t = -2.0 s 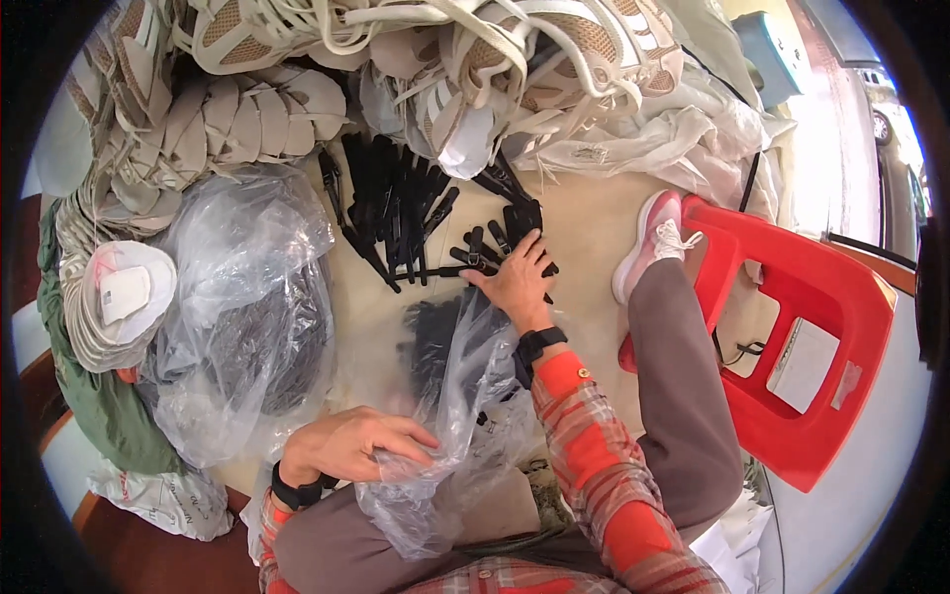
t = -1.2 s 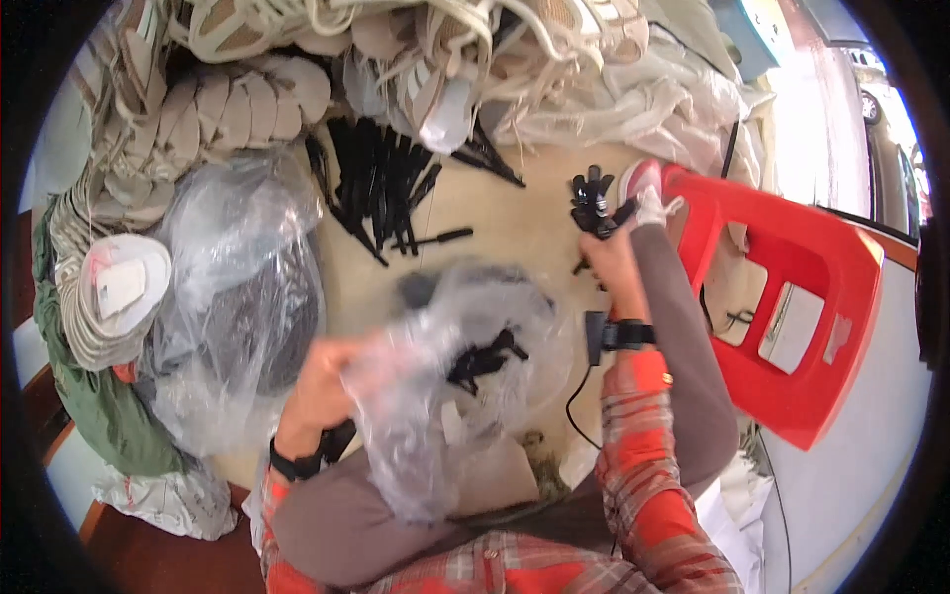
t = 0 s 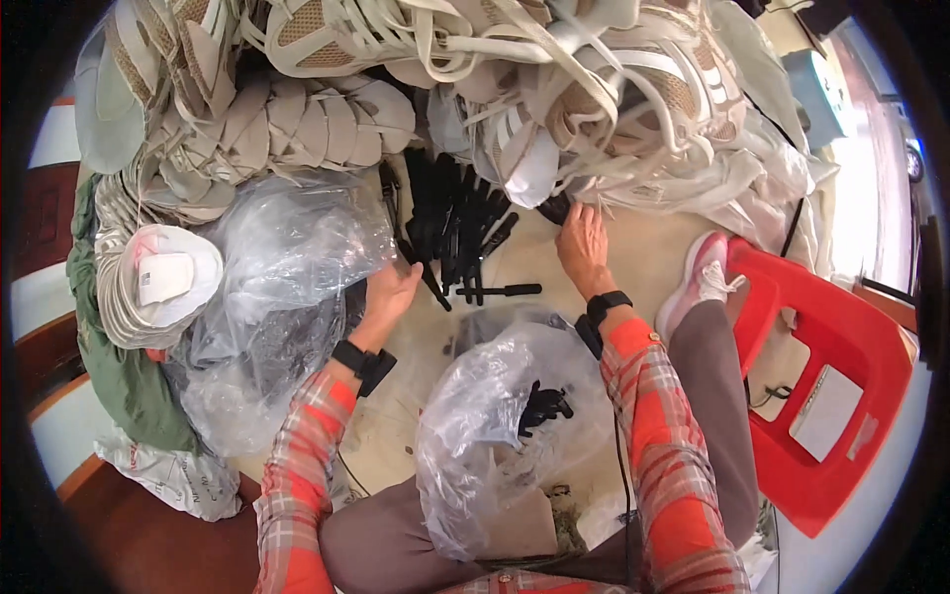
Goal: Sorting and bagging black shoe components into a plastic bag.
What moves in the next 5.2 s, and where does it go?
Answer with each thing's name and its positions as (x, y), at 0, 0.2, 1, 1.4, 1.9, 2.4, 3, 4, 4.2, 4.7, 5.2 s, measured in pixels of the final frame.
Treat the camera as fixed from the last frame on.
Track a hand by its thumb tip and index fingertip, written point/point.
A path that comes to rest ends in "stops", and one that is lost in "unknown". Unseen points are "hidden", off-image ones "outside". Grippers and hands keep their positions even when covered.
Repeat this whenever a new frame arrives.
large bundle of black straps: (450, 220) (453, 220) (500, 235) (528, 251) (681, 272) (507, 429) (516, 395) (518, 361) stops
black strap: hidden hidden (420, 282) (420, 282) (420, 282) (420, 282) (420, 282) (455, 281) (463, 295) (570, 443) hidden
black strap with buckle: (499, 291) (499, 291) (499, 291) (499, 291) (499, 291) (499, 291) (499, 291) (496, 289) (495, 289) (638, 430) hidden
left hand: (422, 263)/(402, 259) (442, 231)/(388, 219) (481, 275)/(500, 236) (502, 268)/(514, 265) (477, 443)/(473, 360) (448, 368)/(467, 376) (430, 347)/(438, 329) (448, 301)/(446, 290) (469, 314)/(467, 310) (567, 457)/(594, 395) (446, 457)/(394, 358)
right hand: (566, 229)/(576, 212) (556, 254)/(568, 241) (474, 267)/(488, 235) (504, 284)/(507, 259) (648, 287)/(661, 266) (547, 482)/(529, 441) (520, 375)/(526, 339) (531, 493)/(524, 480) (549, 422)/(544, 398) (610, 444)/(590, 437) (526, 423)/(530, 410)

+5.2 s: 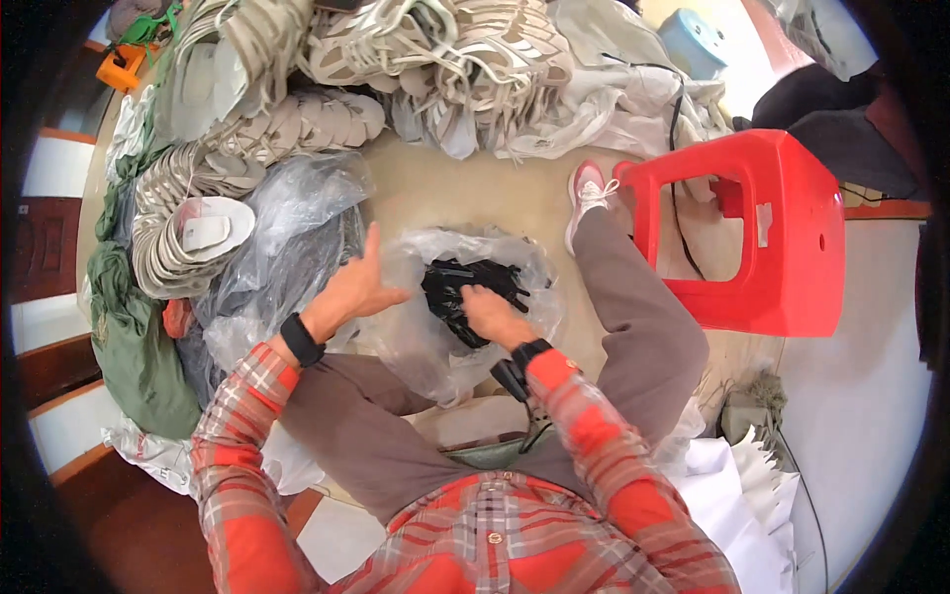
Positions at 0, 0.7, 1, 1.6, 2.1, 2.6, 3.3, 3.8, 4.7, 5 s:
clear plastic bag: (463, 309) (481, 298) (479, 331) (454, 343) (457, 328) (481, 282) (299, 268) (234, 403) (335, 440) (374, 392)
left hand: (401, 292)/(365, 223) (381, 294)/(375, 288) (413, 336)/(405, 324) (474, 427)/(482, 414) (468, 258)/(478, 252) (334, 267)/(333, 220) (117, 300)/(118, 273) (274, 512)/(214, 474) (349, 452)/(328, 442) (367, 433)/(347, 433)
right hand: (472, 305)/(474, 296) (619, 293)/(612, 292) (603, 390)/(599, 378) (467, 271)/(483, 247) (508, 313)/(481, 290) (487, 251)/(489, 240) (159, 126)/(183, 86) (144, 394)/(149, 365) (297, 489)/(299, 476) (314, 526)/(307, 493)

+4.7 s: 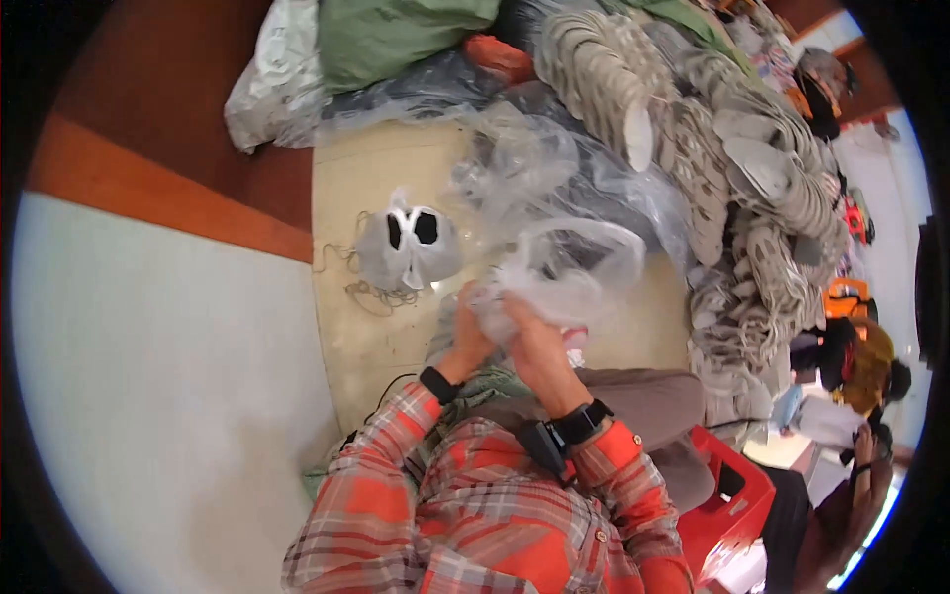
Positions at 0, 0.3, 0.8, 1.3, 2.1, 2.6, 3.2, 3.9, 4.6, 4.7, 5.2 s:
clear plastic bag: (512, 304) (477, 298) (455, 265) hidden hidden hidden hidden hidden hidden hidden hidden
tall red plastic stool: (727, 505) (727, 505) (727, 505) (727, 505) (731, 487) (721, 480) (712, 461) stops
small red stool with foam cushion: hidden hidden hidden (702, 542) (702, 542) (702, 542) (700, 550) (700, 569) stops
left hand: (511, 326)/(501, 295) (444, 307)/(428, 282) (443, 253)/(443, 260) (588, 266)/(586, 255) (743, 425)/(742, 417) (743, 451)/(738, 425) (736, 434)/(729, 413) (740, 445)/(740, 416) (729, 438)/(738, 437) (731, 434)/(737, 431) (736, 431)/(740, 421)
right hand: (513, 297)/(506, 288) (659, 388)/(650, 360) outside (666, 566)/(656, 551) (711, 507)/(697, 497) (605, 575)/(598, 568) (678, 562)/(675, 560) (648, 578)/(640, 577) (654, 565)/(651, 557) (650, 562)/(650, 556) (631, 573)/(625, 567)

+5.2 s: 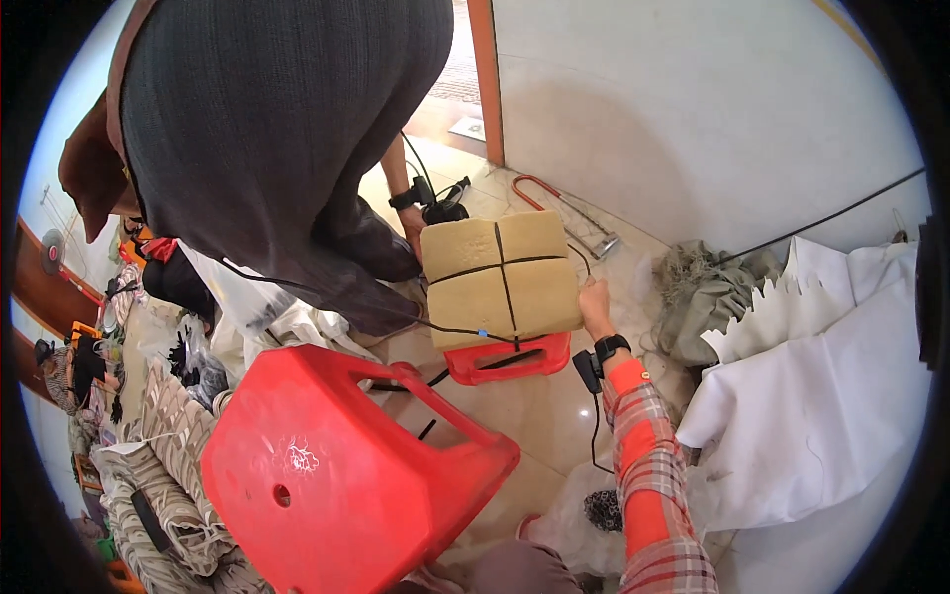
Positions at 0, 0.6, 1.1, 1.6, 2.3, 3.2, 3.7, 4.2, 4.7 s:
small red stool with foam cushion: (502, 294) (511, 320) (566, 292) (529, 317) (506, 282) (492, 284) stops
white plastic shopping bag: (209, 271) (209, 271) (209, 271) (209, 271) (209, 271) (209, 271) (209, 271) (209, 271) (242, 205)
left hand: outside/(289, 581) (277, 592)/(249, 563) outside outside outside outside outside outside outside
right hand: (590, 277)/(589, 287) (599, 293)/(587, 310) (636, 341)/(637, 324) (648, 341)/(651, 331) (632, 283)/(620, 286) (568, 281)/(565, 287) (541, 286)/(534, 294) (492, 296)/(489, 293) (174, 229)/(224, 175)

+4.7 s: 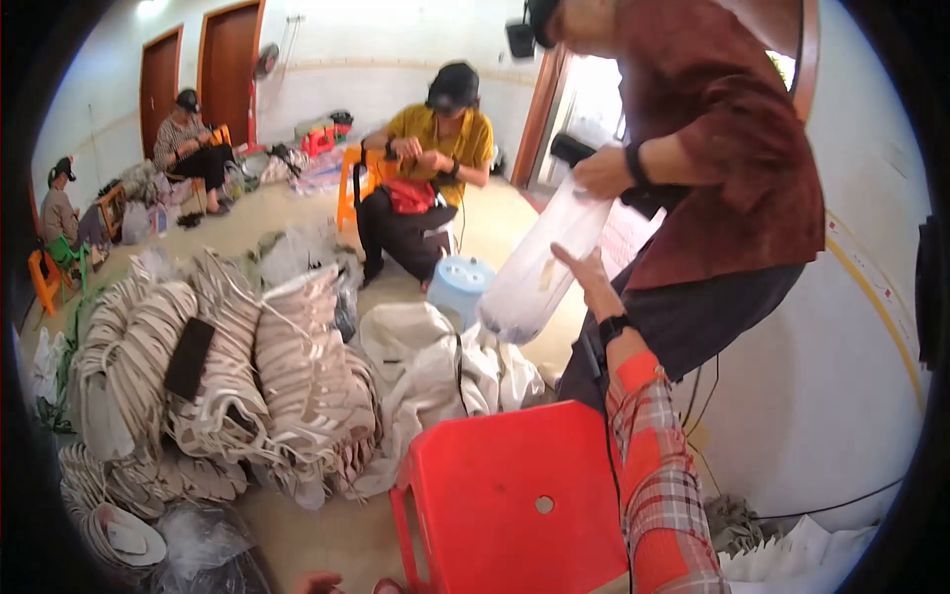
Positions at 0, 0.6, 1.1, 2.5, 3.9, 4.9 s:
white plastic shopping bag: (542, 264) (569, 362) (581, 543) outside (401, 574) (518, 550)
dark flask bottle: (601, 171) (601, 171) (601, 171) (553, 411) (671, 573) hidden
left hand: (341, 591)/(339, 578) (369, 579)/(365, 554) (573, 570)/(567, 520) outside (444, 588)/(432, 547) (525, 565)/(518, 536)
right hand: (546, 246)/(579, 248) (658, 263)/(631, 254) (568, 493)/(541, 467) (571, 428)/(580, 323) (669, 570)/(691, 561) (682, 562)/(692, 552)

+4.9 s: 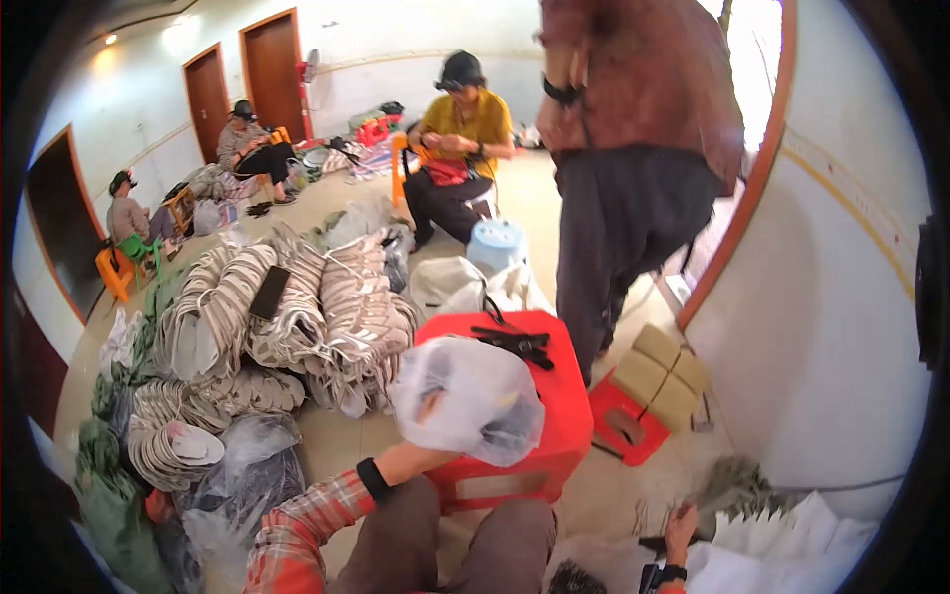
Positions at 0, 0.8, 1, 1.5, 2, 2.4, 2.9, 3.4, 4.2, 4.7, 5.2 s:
left hand: (482, 428)/(481, 401) (399, 566)/(413, 554) (389, 556)/(404, 551) (396, 554)/(410, 546) (390, 554)/(404, 548) (396, 552)/(412, 546) (390, 555)/(404, 549) (393, 555)/(408, 550) stops
right hand: (676, 513)/(687, 505) (505, 542)/(507, 529) (497, 531)/(500, 516) (540, 506)/(546, 493) (618, 469)/(618, 456) (640, 377)/(638, 356) (493, 572)/(491, 564) (494, 573)/(487, 568) (500, 586)/(493, 582) (489, 582)/(485, 584) (490, 584)/(486, 585)

